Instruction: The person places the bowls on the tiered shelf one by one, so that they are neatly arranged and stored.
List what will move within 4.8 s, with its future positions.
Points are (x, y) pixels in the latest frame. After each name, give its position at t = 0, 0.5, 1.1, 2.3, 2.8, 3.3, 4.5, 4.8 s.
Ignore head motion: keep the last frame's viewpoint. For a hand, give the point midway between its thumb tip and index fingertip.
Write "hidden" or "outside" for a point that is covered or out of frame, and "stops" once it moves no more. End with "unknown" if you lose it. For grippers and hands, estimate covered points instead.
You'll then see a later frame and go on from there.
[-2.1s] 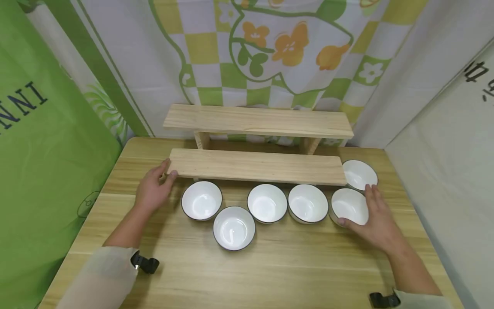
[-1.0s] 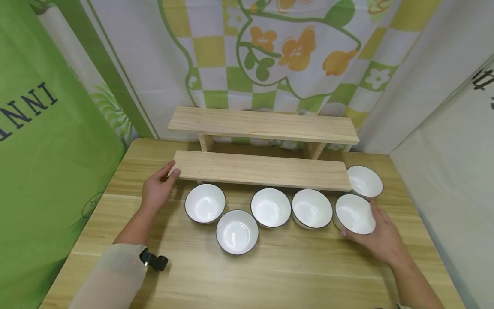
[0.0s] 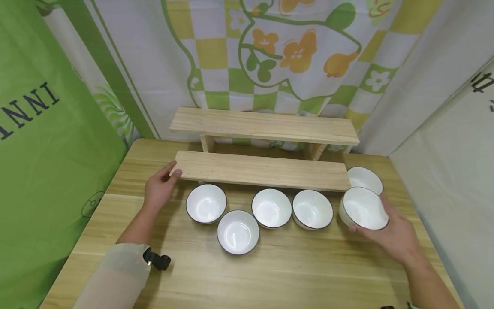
white bowl with dark rim: (364, 209) (356, 199) (345, 190) (319, 171) (309, 163) (298, 156) (274, 139) (266, 135)
right hand: (368, 208) (361, 199) (349, 189) (323, 168) (313, 161) (303, 154) (278, 137) (271, 133)

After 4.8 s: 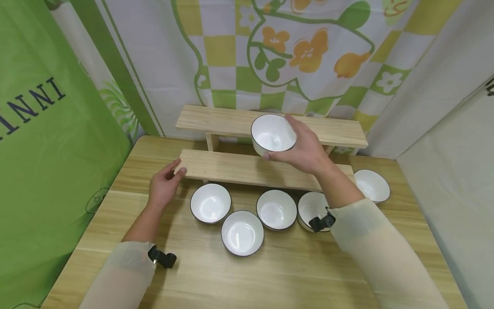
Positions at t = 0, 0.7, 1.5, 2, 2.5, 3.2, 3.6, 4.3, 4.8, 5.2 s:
white bowl with dark rim: (273, 136) (253, 126) (239, 117) (234, 112) stops
right hand: (278, 133) (258, 125) (245, 116) (240, 111) (236, 109) (243, 110) (256, 111) (275, 118) (287, 121) (295, 127)

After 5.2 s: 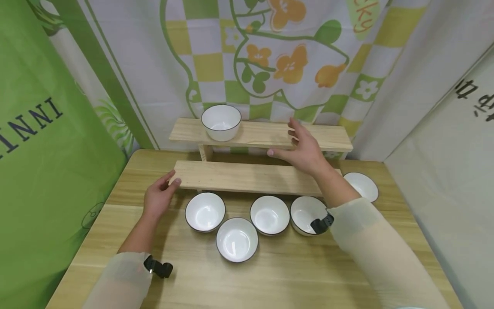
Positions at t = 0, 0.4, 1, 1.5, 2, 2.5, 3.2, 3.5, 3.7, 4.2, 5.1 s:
right hand: (283, 134) (293, 137) (311, 143) (316, 148) (324, 154) (331, 160) (342, 168) (346, 172) (349, 173) (353, 179) (363, 185)

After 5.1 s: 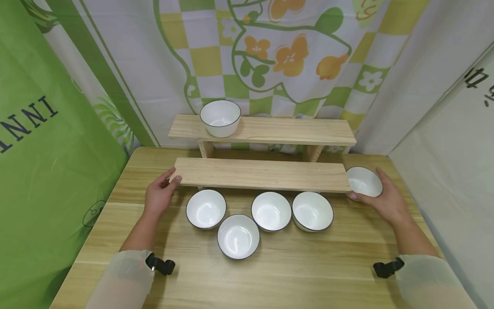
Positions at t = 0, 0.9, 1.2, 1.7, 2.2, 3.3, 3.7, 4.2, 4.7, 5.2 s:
white bowl with dark rim: (364, 183) (362, 183) (362, 183) (365, 183) (369, 181) (369, 174) (365, 173) (359, 169) (351, 165) (340, 160)
right hand: (367, 180) (366, 182) (367, 182) (370, 182) (376, 180) (376, 172) (372, 170) (369, 167) (361, 163) (352, 158)

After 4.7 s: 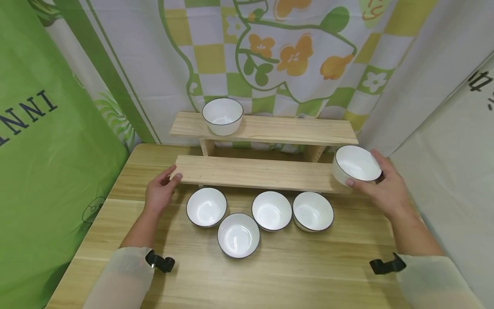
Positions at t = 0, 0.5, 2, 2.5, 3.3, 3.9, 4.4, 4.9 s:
white bowl with dark rim: (357, 166) (347, 160) (320, 143) (312, 138) (294, 129) (283, 121) (275, 121) (272, 119)
right hand: (363, 164) (354, 159) (326, 142) (318, 136) (299, 127) (288, 120) (281, 119) (278, 117)

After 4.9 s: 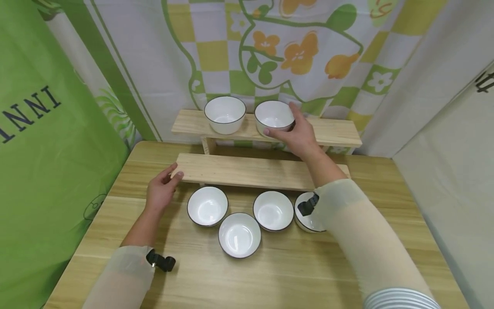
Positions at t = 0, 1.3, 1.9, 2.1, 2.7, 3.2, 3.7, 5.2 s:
right hand: (281, 116) (298, 125) (305, 131) (308, 133) (314, 142) (317, 154) (317, 167) (325, 198)

